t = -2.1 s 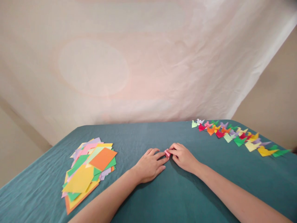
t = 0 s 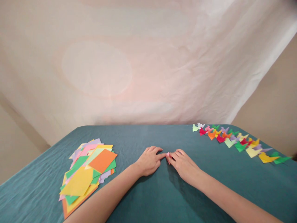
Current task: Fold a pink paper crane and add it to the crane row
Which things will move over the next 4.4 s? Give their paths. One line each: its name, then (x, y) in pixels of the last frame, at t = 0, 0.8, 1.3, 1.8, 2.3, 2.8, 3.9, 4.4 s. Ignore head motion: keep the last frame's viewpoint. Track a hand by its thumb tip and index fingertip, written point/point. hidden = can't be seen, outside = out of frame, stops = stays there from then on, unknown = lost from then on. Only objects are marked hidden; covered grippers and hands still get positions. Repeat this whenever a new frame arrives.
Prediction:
left hand: (160, 161)/(167, 156) (160, 160)/(168, 155) (164, 163)/(171, 158) (164, 166)/(172, 162) (159, 167)/(173, 166) (161, 167)/(172, 160) (162, 166)/(171, 159) (161, 167)/(172, 162)
right hand: (172, 161)/(167, 159) (182, 172)/(168, 165) (181, 171)/(168, 164) (183, 165)/(170, 159) (180, 164)/(169, 161) (180, 164)/(168, 159) (182, 169)/(168, 163) (184, 161)/(171, 159)

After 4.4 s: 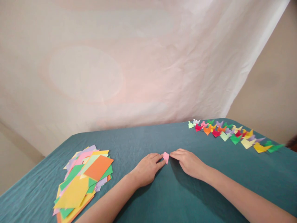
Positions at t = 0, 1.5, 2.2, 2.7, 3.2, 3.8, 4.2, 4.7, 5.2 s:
right hand: (181, 160)/(168, 159) (170, 162)/(162, 156) (168, 166)/(162, 158) (171, 171)/(164, 163) (172, 172)/(164, 165) (175, 172)/(165, 168) (177, 169)/(168, 167) (178, 165)/(167, 163) (178, 164)/(167, 163)

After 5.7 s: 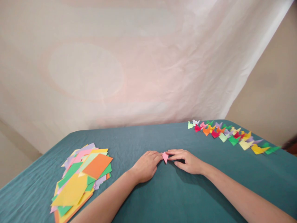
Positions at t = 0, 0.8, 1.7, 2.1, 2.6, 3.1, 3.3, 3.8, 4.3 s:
right hand: (177, 163)/(167, 161) (176, 162)/(165, 157) (177, 163)/(166, 156) (177, 163)/(166, 155) (175, 161)/(166, 154) (175, 160)/(165, 153) (175, 160)/(165, 154) (173, 159)/(164, 155) (172, 159)/(163, 154)

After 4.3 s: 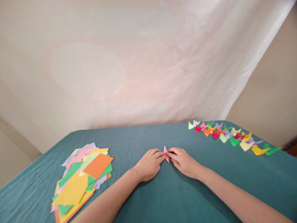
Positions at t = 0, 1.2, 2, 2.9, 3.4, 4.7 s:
right hand: (173, 159)/(164, 154) (171, 157)/(165, 156) (168, 150)/(164, 150) (174, 158)/(166, 155) (176, 160)/(166, 154) (175, 161)/(165, 157)

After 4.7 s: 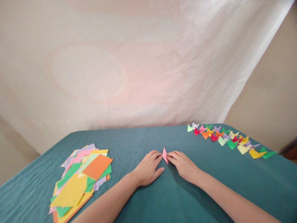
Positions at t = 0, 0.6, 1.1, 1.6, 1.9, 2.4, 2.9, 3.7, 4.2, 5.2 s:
left hand: (164, 170)/(165, 159) (164, 168)/(166, 158) (164, 167)/(167, 158) (163, 165)/(166, 157) (163, 165)/(165, 157) (164, 166)/(165, 156) (163, 165)/(165, 157) (164, 165)/(167, 156) (163, 161)/(168, 153) (166, 170)/(172, 157)

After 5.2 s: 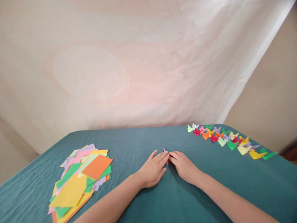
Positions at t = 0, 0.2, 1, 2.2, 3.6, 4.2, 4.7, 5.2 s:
left hand: (166, 170)/(172, 157) (167, 172)/(171, 158) (168, 173)/(171, 156) (166, 171)/(168, 151) (169, 173)/(170, 160) stops
right hand: (172, 163)/(168, 164) (172, 163)/(168, 163) (172, 163)/(167, 163) (173, 163)/(164, 157) stops

